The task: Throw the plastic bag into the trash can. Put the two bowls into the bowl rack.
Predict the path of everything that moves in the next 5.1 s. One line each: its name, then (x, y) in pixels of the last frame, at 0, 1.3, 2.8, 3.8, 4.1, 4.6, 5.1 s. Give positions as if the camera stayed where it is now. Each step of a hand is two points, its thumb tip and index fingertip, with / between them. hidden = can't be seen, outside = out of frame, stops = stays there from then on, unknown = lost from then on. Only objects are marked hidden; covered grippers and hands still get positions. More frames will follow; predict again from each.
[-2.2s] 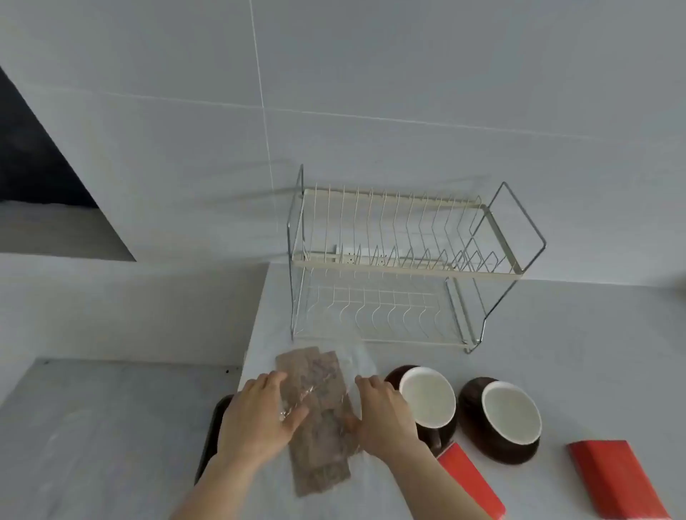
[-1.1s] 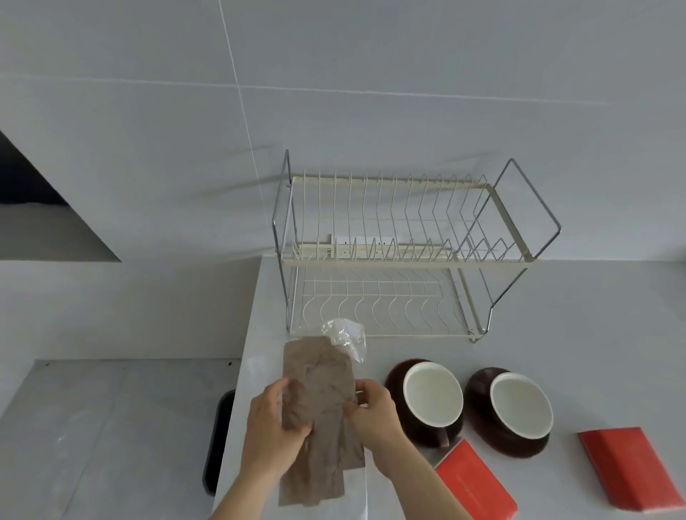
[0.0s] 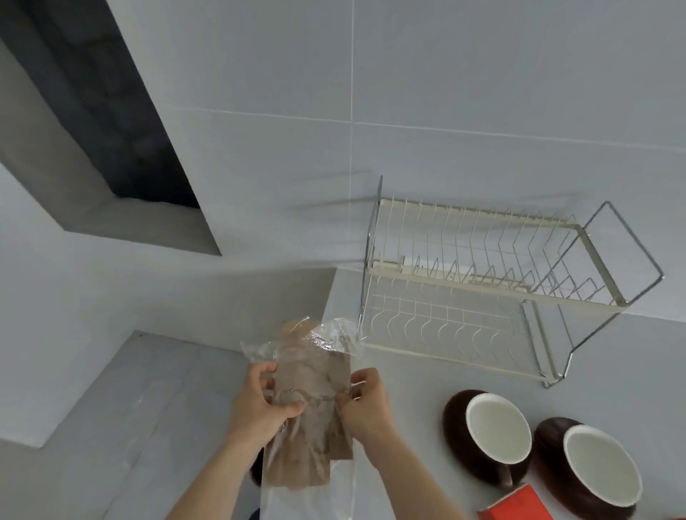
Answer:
clear plastic bag with brown contents: (309, 413) (273, 444) (260, 410) hidden hidden hidden hidden
left hand: (304, 410)/(280, 373) (263, 443)/(265, 436) (253, 395)/(258, 382) (324, 345)/(329, 321) (400, 368)/(395, 341) (464, 403)/(437, 377) (476, 422)/(443, 396)
right hand: (341, 397)/(348, 385) (290, 432)/(296, 427) (263, 406)/(279, 388) (359, 365)/(379, 338) (455, 385)/(470, 360) (508, 410)/(520, 392) (505, 419)/(517, 418)

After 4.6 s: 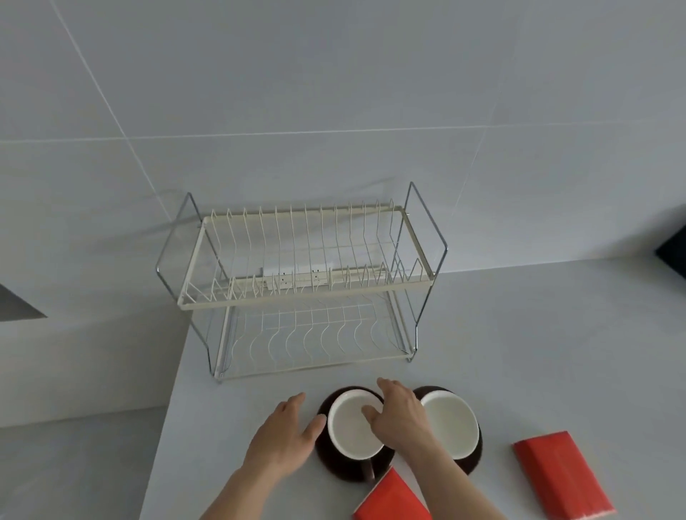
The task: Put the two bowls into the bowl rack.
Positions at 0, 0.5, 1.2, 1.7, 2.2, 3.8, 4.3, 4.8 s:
brown and white bowl with saucer: (354, 431) (356, 429) (314, 428) (313, 428) (311, 422) (275, 301) (274, 292) (275, 294)
left hand: (322, 413)/(301, 391) (339, 426)/(314, 406) (284, 427)/(277, 444) (287, 423)/(287, 439) (284, 418)/(287, 428) unknown
right hand: (365, 404)/(379, 380) (369, 411)/(383, 405) (333, 409)/(349, 415) (335, 418)/(350, 433) (336, 410)/(344, 421) (295, 291)/(308, 303) (294, 283)/(304, 301) (296, 283)/(308, 295)

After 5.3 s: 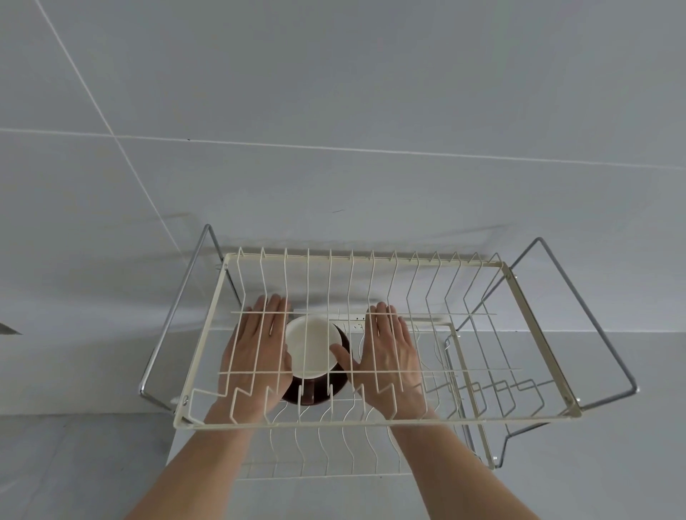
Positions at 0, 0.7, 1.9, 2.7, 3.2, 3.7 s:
left hand: (273, 354)/(280, 305) (293, 353)/(273, 317) outside/(429, 464) outside outside outside
right hand: (334, 340)/(377, 309) (336, 365)/(375, 333) outside/(584, 513) outside outside outside

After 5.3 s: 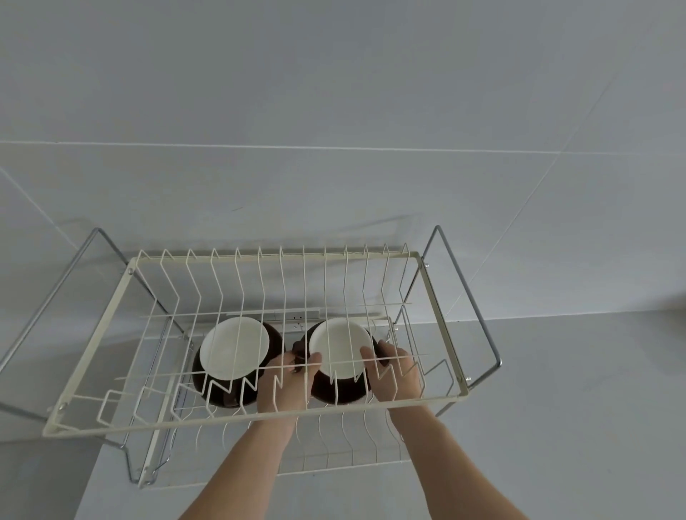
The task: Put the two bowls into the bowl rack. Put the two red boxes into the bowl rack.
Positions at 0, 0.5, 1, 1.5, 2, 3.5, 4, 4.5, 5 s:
red box: outside outside outside outside outside outside outside outside (421, 433)
red box: outside outside outside outside outside outside outside outside (670, 468)
left hand: (322, 352)/(307, 376) (330, 342)/(314, 354) (321, 346)/(291, 319) (319, 345)/(306, 307) (324, 352)/(306, 323) outside outside outside outside/(445, 380)
right hand: (360, 349)/(367, 365) (365, 344)/(370, 356) (365, 337)/(370, 345) (367, 362)/(374, 323) (360, 345)/(373, 326) outside outside outside (617, 476)/(675, 402)

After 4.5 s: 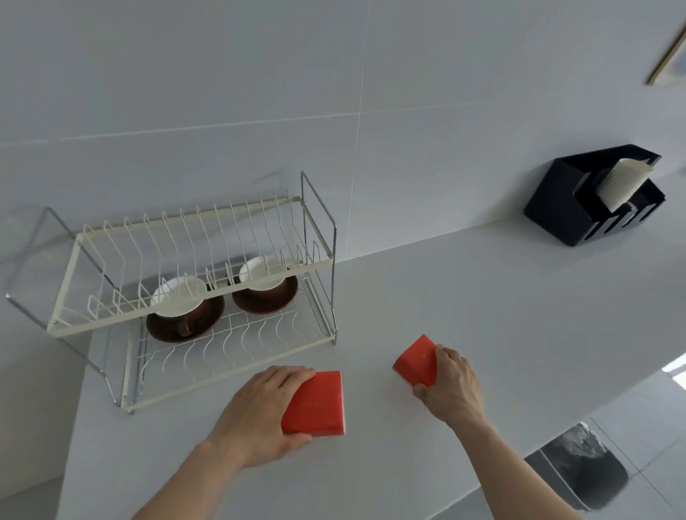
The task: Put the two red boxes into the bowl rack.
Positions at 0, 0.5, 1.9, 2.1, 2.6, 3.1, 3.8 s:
red box: (312, 404) (285, 252) (154, 229) (157, 237) (160, 248) stops
red box: (419, 362) (402, 240) (247, 222) (246, 229) (246, 233) stops
left hand: (318, 438)/(318, 363) (298, 286)/(283, 213) (161, 252)/(150, 199) (164, 259)/(154, 207) (169, 267)/(162, 217) (162, 264)/(160, 225) (161, 265)/(159, 228)
right hand: (414, 384)/(439, 346) (401, 265)/(423, 225) (261, 241)/(244, 195) (262, 243)/(242, 200) (254, 248)/(246, 208) (263, 246)/(257, 226) (263, 244)/(256, 225)

